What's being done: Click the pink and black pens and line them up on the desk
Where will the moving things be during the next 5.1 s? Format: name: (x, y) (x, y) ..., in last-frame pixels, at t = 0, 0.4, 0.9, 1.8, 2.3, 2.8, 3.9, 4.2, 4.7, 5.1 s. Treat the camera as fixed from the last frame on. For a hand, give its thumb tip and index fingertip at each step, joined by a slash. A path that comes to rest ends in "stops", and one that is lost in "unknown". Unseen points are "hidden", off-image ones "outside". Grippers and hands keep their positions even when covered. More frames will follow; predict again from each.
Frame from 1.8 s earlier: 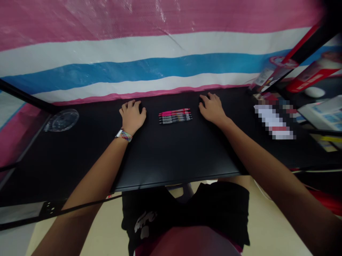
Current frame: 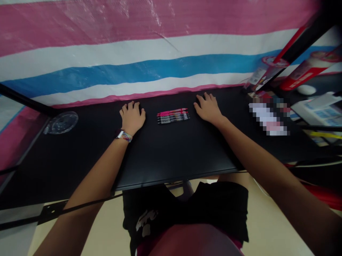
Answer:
black and grey click pen: (174, 122) (174, 122) (174, 122) (174, 118) (172, 108) (172, 109) (171, 107) (171, 106) (174, 100) (172, 102)
left hand: (143, 110)/(141, 103) (144, 110)/(142, 103) (144, 110)/(142, 102) (159, 111)/(161, 107) (162, 109)/(163, 110) (163, 112)/(162, 114) (160, 107)/(158, 110) (159, 109)/(157, 106) (152, 103)/(152, 101) (155, 105)/(155, 103)
right hand: (195, 104)/(198, 95) (181, 110)/(176, 105) (174, 126)/(168, 125) (177, 118)/(171, 117) (182, 107)/(179, 108) (182, 104)/(181, 105) (183, 103)/(183, 103) (184, 101)/(183, 102) (189, 100)/(189, 97) (187, 102)/(187, 99)

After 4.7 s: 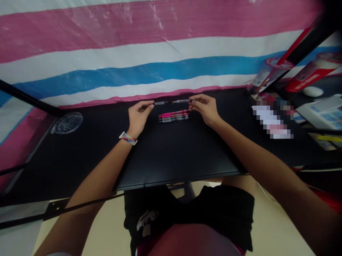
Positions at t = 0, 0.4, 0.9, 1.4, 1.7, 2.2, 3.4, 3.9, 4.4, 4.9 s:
black and grey click pen: (175, 102) (174, 103) (172, 107) (171, 107) (171, 107) (173, 109) (176, 105) (175, 105) (175, 105) (173, 109)
left hand: (154, 105)/(153, 103) (156, 107)/(156, 105) (160, 108)/(159, 106) (159, 107)/(157, 97) (160, 107)/(159, 95) (162, 110)/(163, 111) (162, 109)/(163, 107) (162, 109)/(163, 107) (163, 109)/(163, 107) (160, 112)/(163, 109)
right hand: (190, 102)/(190, 99) (188, 103)/(188, 101) (184, 106)/(184, 103) (184, 107)/(183, 104) (183, 107)/(183, 104) (183, 108)/(182, 105) (192, 101)/(184, 100) (191, 102)/(185, 100) (187, 101)/(183, 101) (184, 108)/(181, 108)

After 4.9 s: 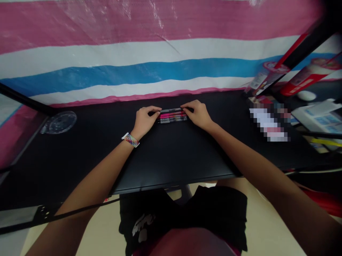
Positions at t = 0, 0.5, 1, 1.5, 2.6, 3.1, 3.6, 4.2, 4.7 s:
black and grey click pen: (173, 121) (173, 121) (173, 121) (172, 124) (174, 108) (171, 111) (170, 109) (170, 107) (176, 104)
left hand: (159, 113)/(162, 110) (155, 113)/(162, 111) (154, 114)/(161, 112) (155, 112)/(157, 105) (162, 112)/(163, 111) (161, 110)/(160, 117) (159, 107)/(158, 112) (154, 103)/(153, 116) (156, 107)/(156, 105)
right hand: (183, 109)/(179, 109) (185, 110)/(180, 111) (177, 123)/(174, 124) (176, 127)/(172, 123) (185, 105)/(183, 105) (183, 108)/(183, 105) (184, 106)/(183, 104) (185, 106)/(185, 103) (189, 103)/(190, 100)

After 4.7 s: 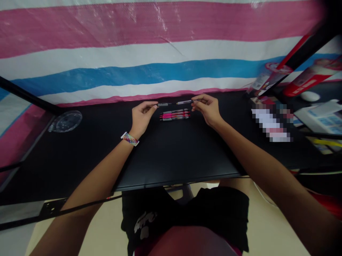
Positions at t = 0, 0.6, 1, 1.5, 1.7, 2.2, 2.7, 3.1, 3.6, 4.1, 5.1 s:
black and grey click pen: (178, 103) (173, 107) (173, 108) (175, 108) (177, 107) (177, 105) (175, 108) (176, 107) (178, 107) (176, 107) (175, 109)
left hand: (158, 106)/(159, 104) (162, 107)/(161, 100) (165, 110)/(161, 96) (163, 110)/(164, 110) (163, 110)/(164, 109) (165, 110)/(164, 109) (164, 109)/(162, 114) (164, 109)/(164, 115) (166, 112)/(166, 112) (166, 112)/(166, 111) (161, 110)/(167, 109)
right hand: (191, 102)/(192, 100) (186, 107)/(186, 104) (186, 107)/(186, 105) (187, 106)/(186, 104) (192, 101)/(184, 102) (192, 99)/(183, 100) (185, 106)/(182, 103) (185, 107)/(182, 103) (191, 101)/(185, 102) (185, 104)/(182, 104) (188, 108)/(181, 108)

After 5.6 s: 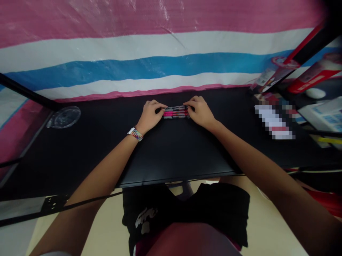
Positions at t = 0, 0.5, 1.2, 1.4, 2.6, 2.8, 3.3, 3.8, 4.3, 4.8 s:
black and grey click pen: (176, 110) (177, 113) (176, 118) stops
black and grey click pen: (176, 107) (177, 111) (176, 116) stops
black and grey click pen: (176, 117) (177, 120) (176, 126) (175, 126) (173, 107) (175, 106) (175, 107) (173, 103) (173, 103) (178, 99)
pink click pen: (176, 112) (177, 116) (176, 121) stops
pink click pen: (176, 114) (177, 118) (176, 123) stops
left hand: (163, 109)/(168, 108) (163, 113)/(168, 112) (162, 118)/(167, 116) (162, 116)/(167, 115) (166, 109)/(165, 111) (166, 108)/(164, 115) (168, 108)/(166, 109) (165, 105)/(163, 109) (159, 100)/(158, 112) (157, 102)/(157, 100)
right hand: (189, 106)/(182, 106) (189, 110)/(182, 110) (189, 115)/(184, 113) (185, 117)/(180, 117) (187, 105)/(185, 103) (186, 104)/(185, 104) (187, 103)/(186, 101) (188, 101)/(188, 102) (188, 101)/(188, 100) (193, 99)/(194, 97)

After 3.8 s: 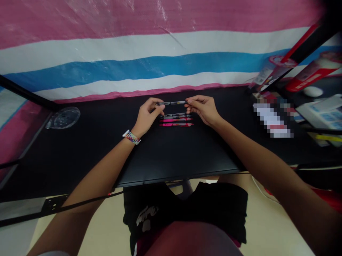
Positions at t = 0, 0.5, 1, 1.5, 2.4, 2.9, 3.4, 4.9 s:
left hand: (165, 105)/(163, 109) (159, 100)/(158, 112) (157, 102)/(157, 100) (163, 104)/(160, 109) (164, 106)/(165, 109) (165, 107)/(166, 105) stops
right hand: (187, 100)/(187, 101) (187, 101)/(187, 100) (193, 99)/(194, 97) (187, 104)/(188, 101) (185, 105)/(187, 103) (188, 104)/(188, 101) (192, 99)/(186, 97) (191, 96)/(185, 98)

